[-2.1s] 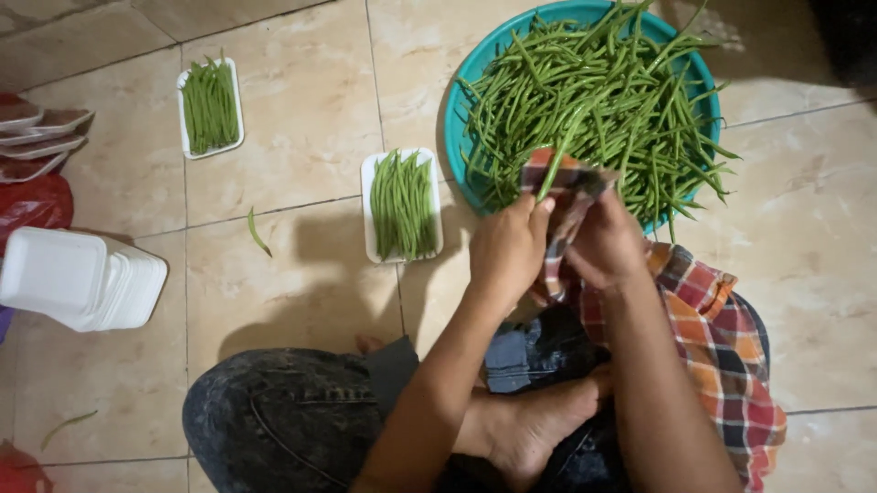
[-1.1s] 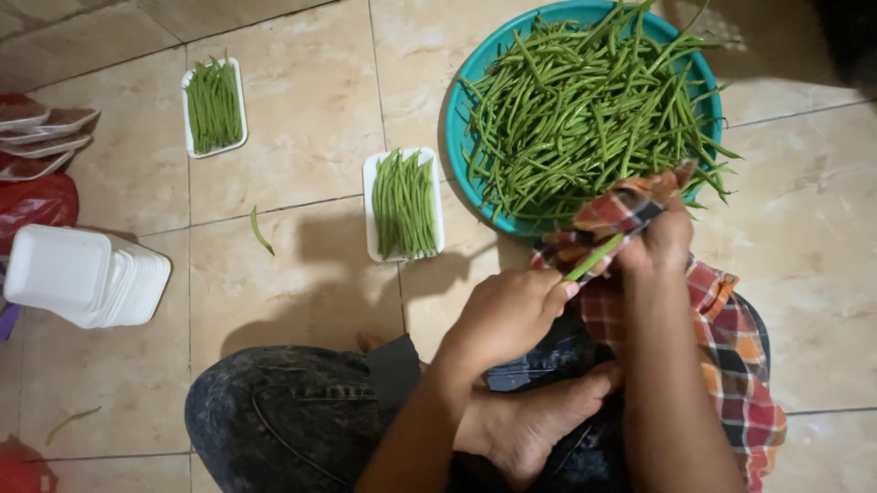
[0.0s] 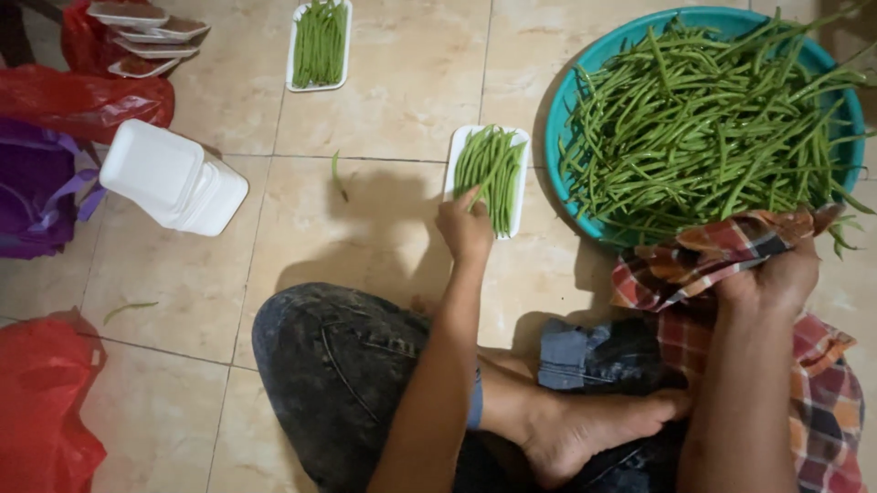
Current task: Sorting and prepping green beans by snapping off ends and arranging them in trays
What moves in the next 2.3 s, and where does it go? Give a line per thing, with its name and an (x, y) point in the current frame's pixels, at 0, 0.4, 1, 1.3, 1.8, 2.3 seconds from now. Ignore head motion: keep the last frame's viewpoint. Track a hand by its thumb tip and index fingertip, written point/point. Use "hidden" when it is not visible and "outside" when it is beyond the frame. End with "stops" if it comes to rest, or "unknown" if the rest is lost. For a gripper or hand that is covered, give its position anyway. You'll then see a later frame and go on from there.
left hand: (476, 201)/(475, 184) (491, 210)/(485, 201) (488, 211)/(489, 214) (486, 208)/(490, 220) (440, 200)/(443, 196) (446, 202)/(452, 198)

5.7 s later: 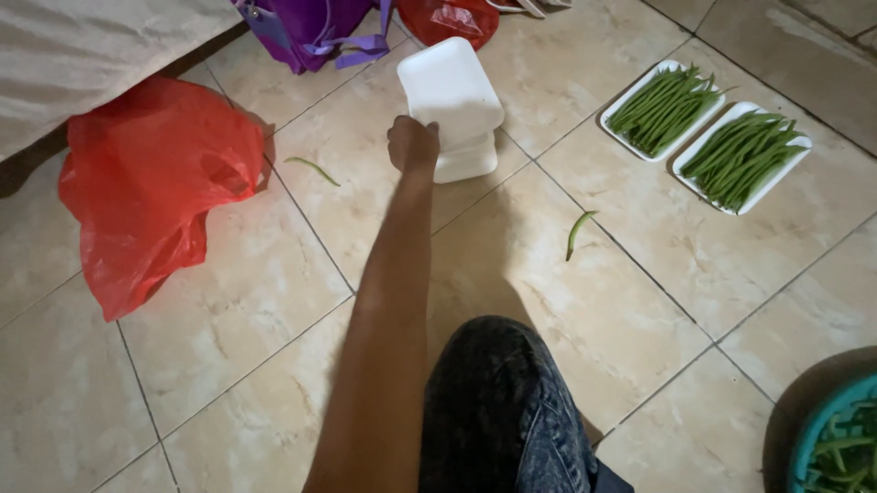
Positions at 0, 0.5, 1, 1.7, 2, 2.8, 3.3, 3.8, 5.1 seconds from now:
white foam tray: (451, 88) (500, 45) (807, 166) (752, 389) (748, 386) (817, 434) stops
left hand: (436, 124)/(411, 127) (459, 75)/(447, 80) (673, 161)/(674, 155) (657, 331)/(650, 329) (663, 325)/(658, 316) outside outside outside outside

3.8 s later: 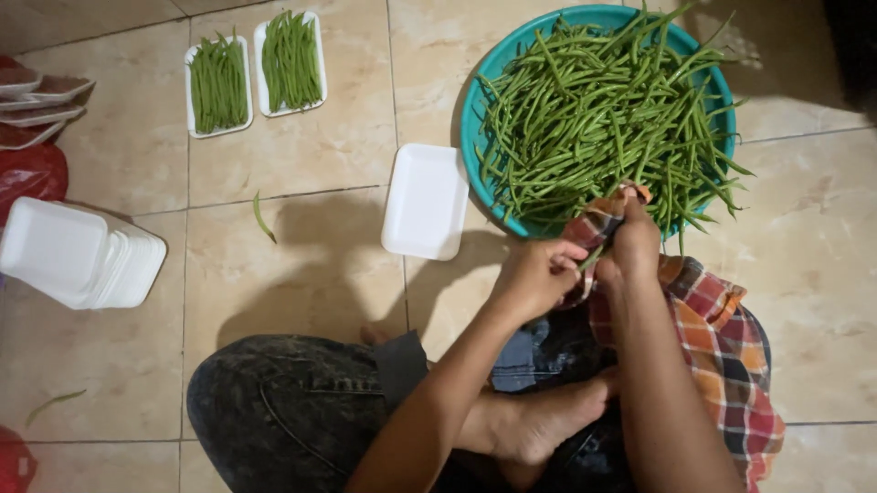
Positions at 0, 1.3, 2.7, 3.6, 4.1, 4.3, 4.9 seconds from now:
orange plaid cloth: (600, 226) (570, 241) (584, 242) (588, 243) (583, 236) (582, 235) (662, 287)
small thin curved green bean: (589, 260) hidden (395, 188) (431, 200) (430, 209) stops
left hand: (578, 276)/(587, 259) (558, 215)/(551, 209) (399, 209)/(401, 212) (424, 216)/(435, 220) (548, 183)/(539, 174) (555, 179)/(544, 176) (601, 204)/(597, 207)
right hand: (629, 189)/(616, 202) (586, 193)/(568, 202) (634, 191)/(624, 192) (638, 192)/(625, 192) (634, 193)/(617, 195) (626, 193)/(609, 193) (617, 193)/(601, 192)

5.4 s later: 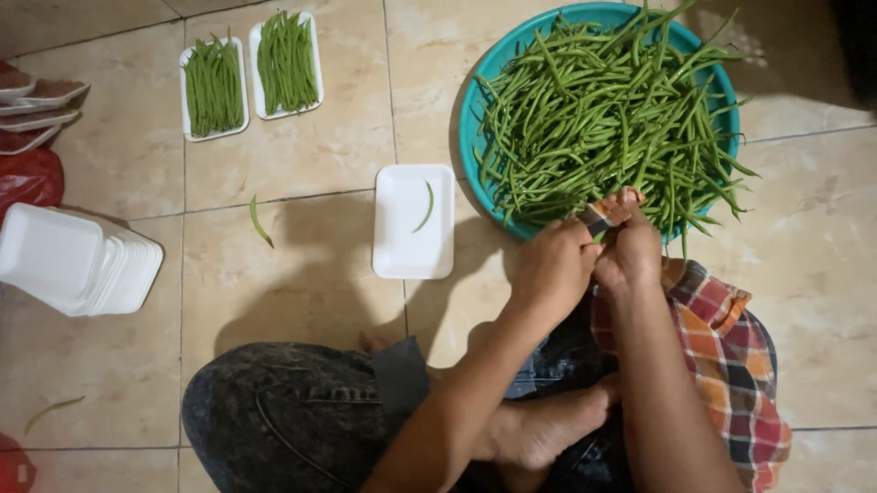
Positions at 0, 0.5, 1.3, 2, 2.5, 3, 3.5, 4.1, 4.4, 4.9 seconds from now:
orange plaid cloth: (671, 283) (607, 240) (566, 272) (575, 240) (586, 253) (608, 239) (609, 241) (608, 243) (612, 243) (604, 238)
long green bean: hidden (601, 267) (583, 267) (602, 177) (592, 226) (608, 258) (391, 177) (399, 213) (407, 209) (418, 223)
left hand: (599, 249)/(586, 251) (572, 290)/(563, 299) (564, 219)/(577, 200) (572, 229)/(564, 240) (578, 244)/(563, 249) (569, 285)/(554, 298) (398, 226)/(404, 224) (406, 250)/(403, 247) (415, 231)/(417, 230) (551, 191)/(552, 191)
right hand: (634, 190)/(622, 193) (654, 194)/(649, 196) (578, 219)/(565, 222) (590, 198)/(574, 191) (603, 190)/(595, 199) (658, 181)/(661, 187) (669, 180)/(665, 192) (674, 182)/(659, 188) (673, 183)/(670, 190) (679, 195)/(656, 188)

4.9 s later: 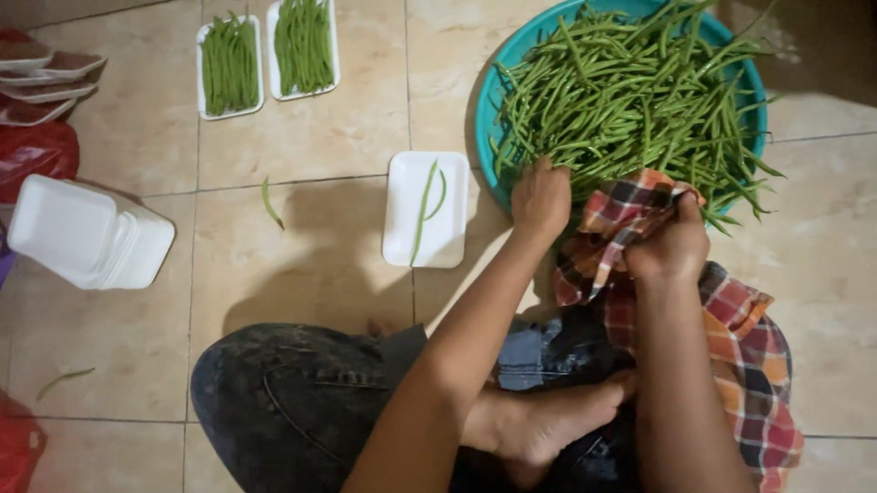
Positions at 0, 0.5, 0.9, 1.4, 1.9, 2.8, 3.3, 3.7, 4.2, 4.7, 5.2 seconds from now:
orange plaid cloth: (614, 233) (596, 240) (608, 213) (614, 233) (586, 271) (593, 259) (613, 245) (612, 239) (614, 242) (613, 241) (603, 231)
long green bean: (423, 212) (423, 212) (423, 212) (423, 212) (423, 212) (423, 212) (423, 212) (423, 212) (423, 190) (420, 185) (419, 207)
medium green bean: hidden hidden hidden (629, 238) (594, 239) (606, 221) (503, 192) (447, 176) (454, 196) stops
left hand: (562, 183)/(563, 183) (603, 189)/(605, 180) (609, 222)/(609, 219) (589, 245)/(595, 234) (586, 195)/(606, 182) (591, 232)/(591, 233) (507, 214)/(512, 216) (444, 203)/(448, 207) (435, 203)/(427, 205) (422, 201)/(420, 203) (541, 188)/(538, 183)
right hand: (693, 191)/(670, 184) (645, 183)/(624, 181) (631, 193)/(619, 198) (661, 184)/(641, 186) (597, 192)/(593, 195) (608, 188)/(601, 194) (661, 188)/(674, 203) (668, 184)/(675, 200) (678, 183)/(672, 192) (677, 182)/(665, 188) (667, 188)/(648, 184)

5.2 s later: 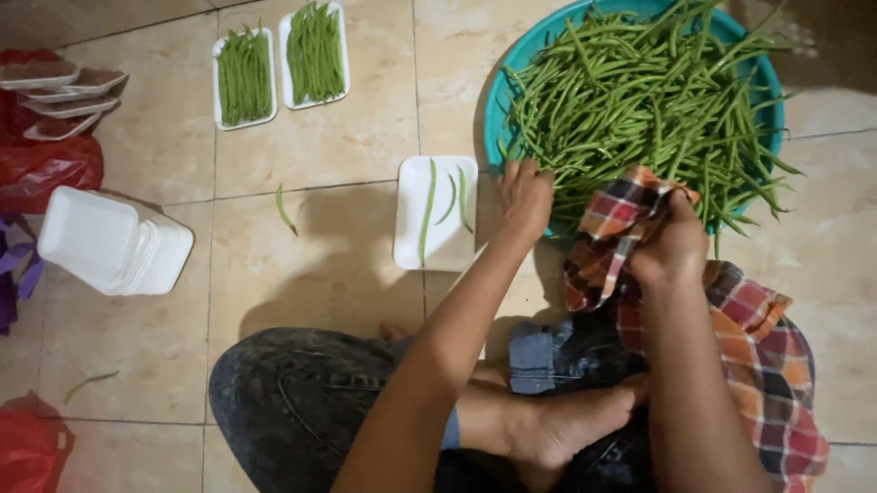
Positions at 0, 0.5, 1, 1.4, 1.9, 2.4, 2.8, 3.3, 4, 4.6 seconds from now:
orange plaid cloth: (614, 233) (609, 229) (611, 244) (606, 237) (591, 253) (595, 234) (604, 270) (609, 244) (611, 239) (604, 225)
short green bean: hidden (609, 175) (608, 177) (608, 179) (607, 182) (589, 166) (574, 183) (558, 203) (494, 195) (448, 190)
left hand: (550, 190)/(547, 185) (585, 199)/(584, 193) (611, 234)/(612, 233) (586, 221)/(591, 216) (612, 158)/(614, 155) (586, 165)/(589, 150) (613, 215)/(610, 209) (547, 215)/(543, 208) (498, 162)/(493, 169) (591, 175)/(585, 185)
right hand: (679, 188)/(660, 185) (673, 188)/(647, 189) (640, 190)/(626, 194) (648, 179)/(634, 184) (605, 188)/(592, 206) (627, 184)/(615, 194) (625, 191)/(614, 199) (668, 190)/(655, 189) (675, 192)/(656, 184) (662, 183)/(625, 175)

